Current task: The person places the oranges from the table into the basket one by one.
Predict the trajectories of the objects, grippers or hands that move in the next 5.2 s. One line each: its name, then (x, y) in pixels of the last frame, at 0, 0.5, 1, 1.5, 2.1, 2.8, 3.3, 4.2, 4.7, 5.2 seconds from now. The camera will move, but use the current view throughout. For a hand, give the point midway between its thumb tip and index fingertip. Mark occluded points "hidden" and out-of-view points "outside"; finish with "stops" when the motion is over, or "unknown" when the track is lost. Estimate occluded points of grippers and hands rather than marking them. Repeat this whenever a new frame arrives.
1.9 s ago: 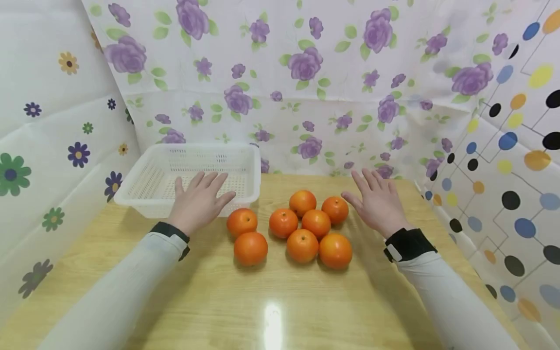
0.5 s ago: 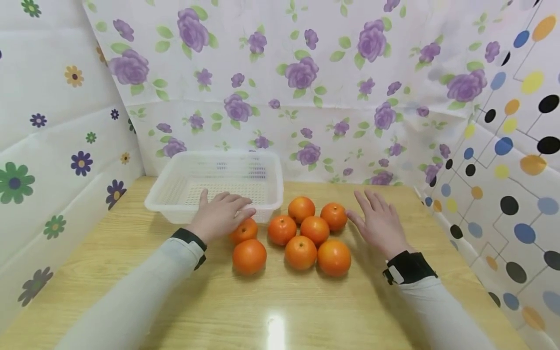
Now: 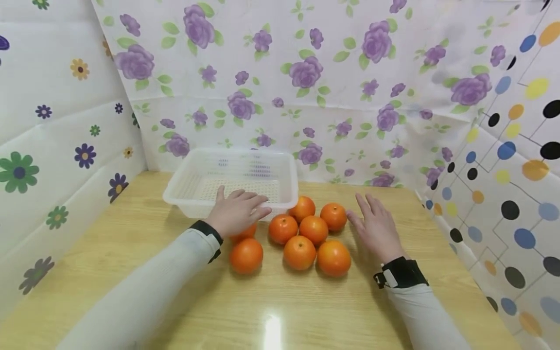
white plastic basket: (233, 181) (245, 180) (260, 181) (265, 180) (266, 181) stops
orange: (247, 256) (244, 256) (259, 258) (265, 260) (268, 275) (289, 312) (301, 333) (299, 330) (299, 329) (299, 290)
left hand: (267, 203) (280, 204) (296, 205) (302, 205) (301, 201) (306, 270) (307, 339) (305, 337) (306, 336) (304, 297)
right hand: (347, 202) (344, 201) (340, 202) (330, 202) (311, 205) (304, 209) (305, 209) (313, 209) stops

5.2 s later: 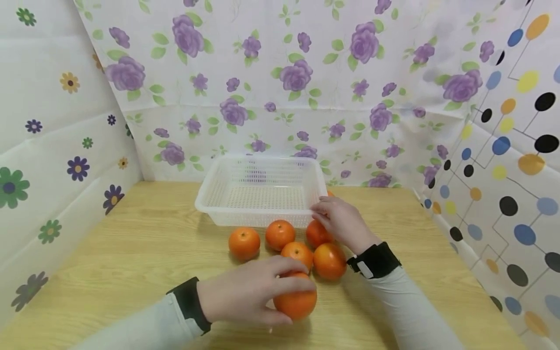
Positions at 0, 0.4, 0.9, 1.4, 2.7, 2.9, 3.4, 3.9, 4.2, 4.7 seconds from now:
orange: (295, 296) (291, 268) (270, 214) (261, 194) (231, 191) (232, 194) (235, 199) (236, 201) stops
left hand: (299, 304) (293, 274) (273, 217) (263, 194) (233, 190) (234, 193) (236, 197) stops

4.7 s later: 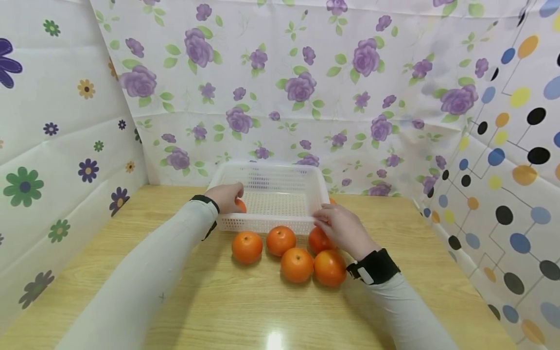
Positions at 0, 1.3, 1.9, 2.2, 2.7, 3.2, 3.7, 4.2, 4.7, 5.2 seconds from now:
left hand: (239, 204) (251, 185) (259, 200) (258, 210) (258, 229) (260, 246) stops

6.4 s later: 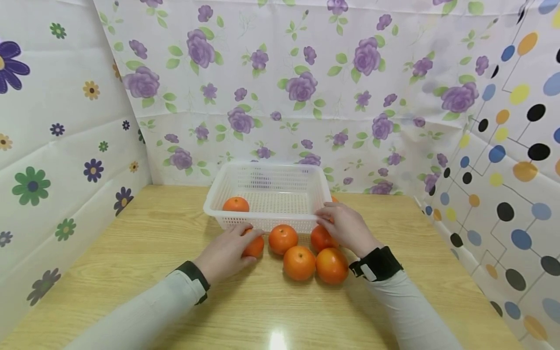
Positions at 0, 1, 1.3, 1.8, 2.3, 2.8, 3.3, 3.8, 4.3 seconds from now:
orange: (252, 245) (256, 246) (258, 241) (257, 226) (256, 206) (259, 193) (260, 190) (266, 191) (269, 197)
left hand: (258, 244) (261, 247) (264, 243) (262, 227) (262, 206) (264, 192) (264, 188) (268, 189) (270, 195)

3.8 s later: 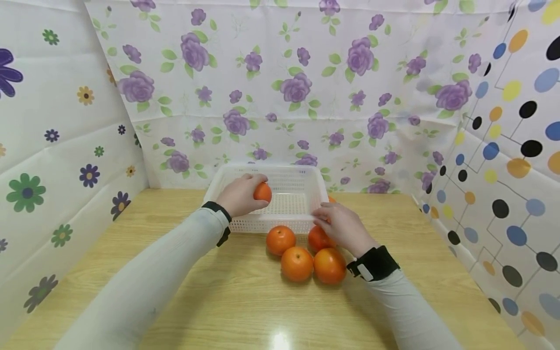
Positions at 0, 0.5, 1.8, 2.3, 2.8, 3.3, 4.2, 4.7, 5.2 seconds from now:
orange: (262, 193) (264, 198) (263, 206) stops
left hand: (264, 191) (267, 197) (264, 205) (263, 207) (263, 207) (266, 201) (273, 192) (283, 203) (290, 224)

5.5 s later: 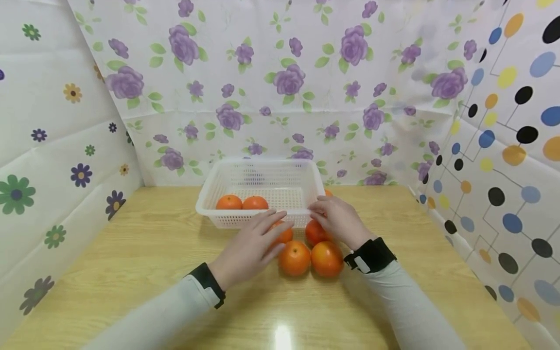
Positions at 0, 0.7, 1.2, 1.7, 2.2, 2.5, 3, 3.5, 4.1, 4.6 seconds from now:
left hand: (287, 233) (285, 242) (283, 242) (282, 243) (282, 240) (283, 239) (284, 238) (281, 238) stops

